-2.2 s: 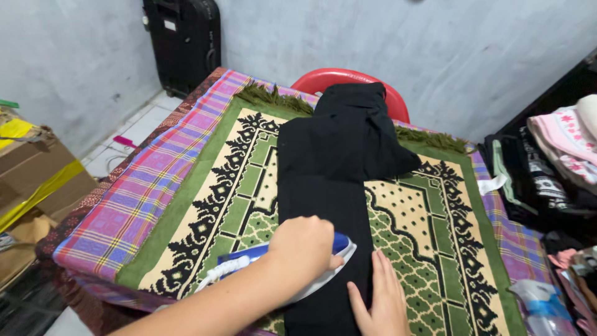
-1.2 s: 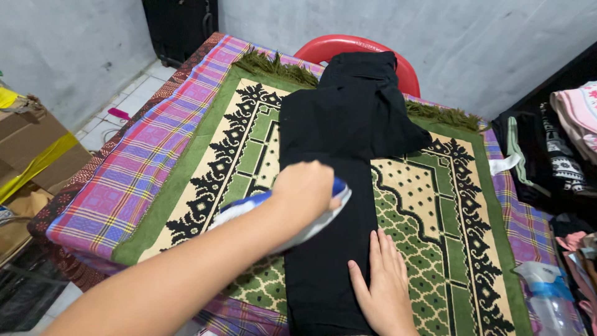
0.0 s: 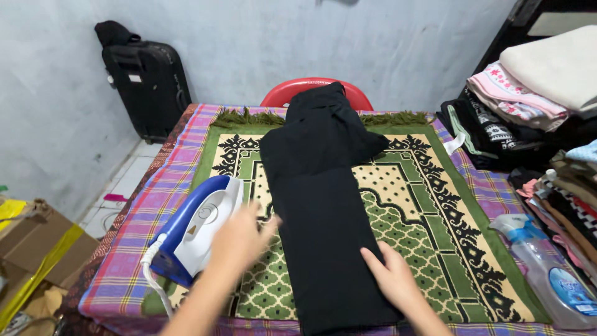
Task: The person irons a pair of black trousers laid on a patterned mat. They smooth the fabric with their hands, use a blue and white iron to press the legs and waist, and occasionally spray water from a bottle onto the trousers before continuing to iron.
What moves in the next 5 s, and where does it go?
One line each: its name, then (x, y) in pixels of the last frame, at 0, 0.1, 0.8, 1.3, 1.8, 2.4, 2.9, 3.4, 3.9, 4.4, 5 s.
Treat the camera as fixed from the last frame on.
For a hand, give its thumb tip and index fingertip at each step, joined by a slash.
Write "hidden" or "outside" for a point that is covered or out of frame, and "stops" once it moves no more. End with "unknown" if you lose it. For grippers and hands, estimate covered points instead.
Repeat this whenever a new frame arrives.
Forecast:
black trousers: (317, 191) (322, 191) (329, 208) (332, 215) (330, 205) (338, 187) (343, 181) (349, 177) (330, 175) (339, 175) (340, 186)
left hand: (276, 220)/(256, 209) (296, 244)/(277, 243) (319, 263)/(304, 256) outside (295, 268)/(283, 283) (304, 171)/(286, 163) (292, 157)/(286, 166) (295, 126)/(292, 135) (289, 108)/(292, 108) (299, 112)/(280, 99) (320, 218)/(302, 200)
right hand: (364, 253)/(365, 248) (374, 270)/(370, 262) outside/(391, 316) (410, 224)/(401, 227) (386, 203)/(388, 206) (383, 168)/(391, 158) (393, 150)/(392, 159) (400, 121)/(403, 131) (405, 106)/(406, 121) (373, 110)/(372, 115) (382, 199)/(390, 189)

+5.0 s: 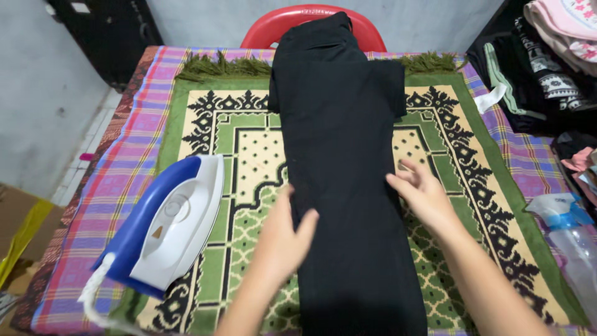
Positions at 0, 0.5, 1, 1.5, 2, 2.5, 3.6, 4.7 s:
blue and white iron: (168, 224) (168, 224) (168, 224) (168, 224) (168, 224) (168, 224) (168, 224) (230, 243)
black trousers: (340, 168) (335, 182) (333, 189) (332, 190) (330, 189) (342, 219) stops
left hand: (313, 211)/(289, 185) (305, 252)/(290, 237) (317, 229)/(299, 195) (322, 291)/(290, 248) (318, 309)/(289, 263) (218, 277)/(216, 264) (375, 331)/(373, 286) (252, 222)/(233, 198)
right hand: (393, 175)/(402, 159) (393, 250)/(408, 223) (349, 244)/(351, 207) (310, 237)/(302, 202) (294, 240)/(283, 204) (349, 272)/(340, 232) (375, 216)/(360, 193) (375, 275)/(377, 235)

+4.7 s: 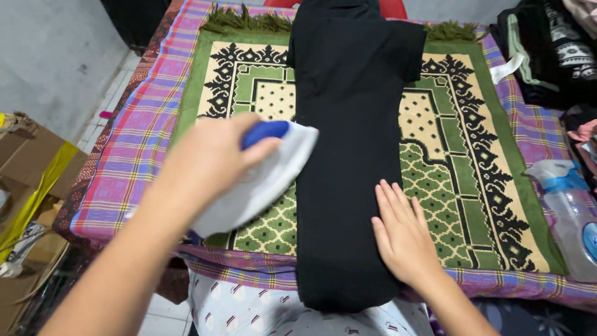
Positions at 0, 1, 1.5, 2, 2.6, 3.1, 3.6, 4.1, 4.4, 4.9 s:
blue and white iron: (250, 175) (306, 157) (338, 131) (344, 143) (364, 116) (351, 132) (349, 142) (357, 128) (357, 144) (352, 146)
black trousers: (349, 140) (349, 140) (368, 60) (371, 69) (356, 70) (334, 85) (353, 122) stops
left hand: (274, 147)/(258, 130) (350, 127)/(328, 116) (385, 106)/(361, 101) (388, 123)/(364, 112) (409, 95)/(389, 82) (397, 103)/(373, 97) (392, 136)/(371, 116) (406, 106)/(387, 99) (402, 128)/(383, 116) (407, 128)/(383, 121)
right hand: (375, 220)/(380, 186) (380, 178)/(394, 151) (391, 132)/(395, 133) (388, 140)/(397, 149) (387, 151)/(393, 162) (379, 159)/(394, 174) (384, 174)/(392, 178) (392, 201)/(400, 186) (393, 199)/(400, 202) (392, 201)/(404, 212)

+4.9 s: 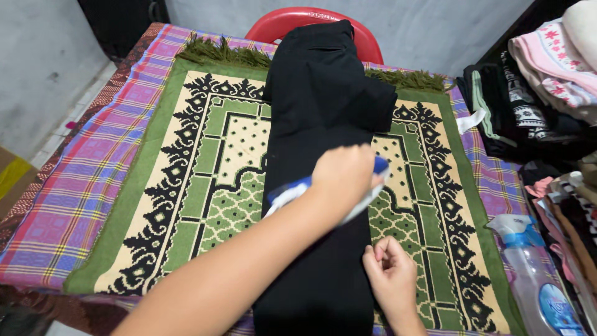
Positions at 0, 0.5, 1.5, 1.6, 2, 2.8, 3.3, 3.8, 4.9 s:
blue and white iron: (328, 191) (304, 202) (262, 207) (260, 204) (278, 160) (269, 158) (273, 209) (297, 170) (296, 208)
left hand: (384, 178)/(362, 169) (350, 186)/(330, 169) (304, 187)/(280, 172) (299, 183)/(275, 168) (315, 135)/(296, 124) (302, 128)/(278, 118) (316, 185)/(289, 174) (338, 147)/(321, 134) (339, 199)/(318, 177)
right hand: (368, 249)/(379, 262) (376, 248)/(384, 238) (337, 185)/(352, 160) (338, 187)/(349, 161) (337, 186)/(350, 161) (338, 187)/(351, 163) (339, 188)/(351, 163) (343, 187)/(354, 163) (365, 181)/(375, 159)

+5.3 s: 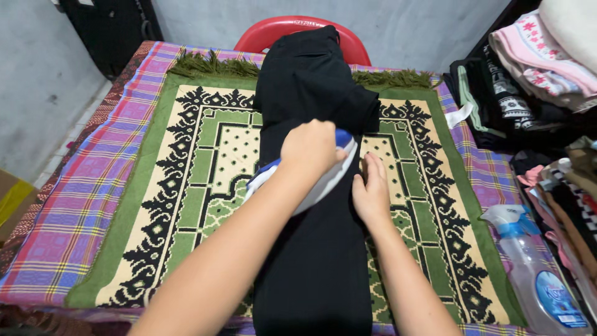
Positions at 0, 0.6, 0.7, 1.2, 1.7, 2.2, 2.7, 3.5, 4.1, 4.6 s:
blue and white iron: (308, 174) (303, 207) (312, 190) (316, 189) (322, 178) (282, 220) (278, 159) (272, 173) (285, 206) (308, 156)
left hand: (343, 155)/(326, 142) (347, 193)/(326, 176) (350, 169)/(333, 158) (357, 172)/(336, 160) (360, 156)/(346, 147) (332, 202)/(303, 188) (319, 132)/(298, 124) (318, 149)/(289, 139) (330, 202)/(302, 181) (353, 136)/(326, 126)
right hand: (359, 175)/(368, 155) (383, 166)/(385, 154) (386, 164)/(387, 154) (392, 167)/(390, 156) (391, 160)/(391, 150) (376, 166)/(375, 157) (349, 175)/(361, 165) (349, 180)/(360, 179) (368, 171)/(365, 162) (379, 164)/(376, 156)

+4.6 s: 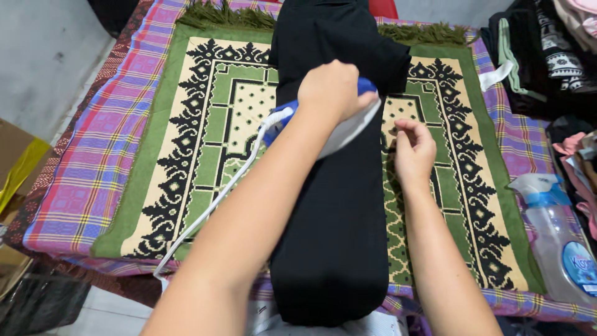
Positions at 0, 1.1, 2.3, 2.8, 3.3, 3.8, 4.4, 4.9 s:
blue and white iron: (325, 119) (308, 174) (285, 141) (278, 168) (282, 135) (285, 120) stops
left hand: (375, 98)/(346, 87) (356, 158)/(331, 137) (328, 107)/(321, 79) (334, 141)/(317, 125) (342, 99)/(325, 78) (333, 82)/(329, 70) (338, 85)/(329, 75) (339, 90)/(324, 76)
right hand: (400, 131)/(398, 122) (390, 131)/(386, 127) (377, 144)/(375, 139) (369, 147)/(369, 139) (367, 148)/(368, 142) (362, 149)/(364, 143) (361, 149)/(362, 143) (365, 151)/(366, 145)

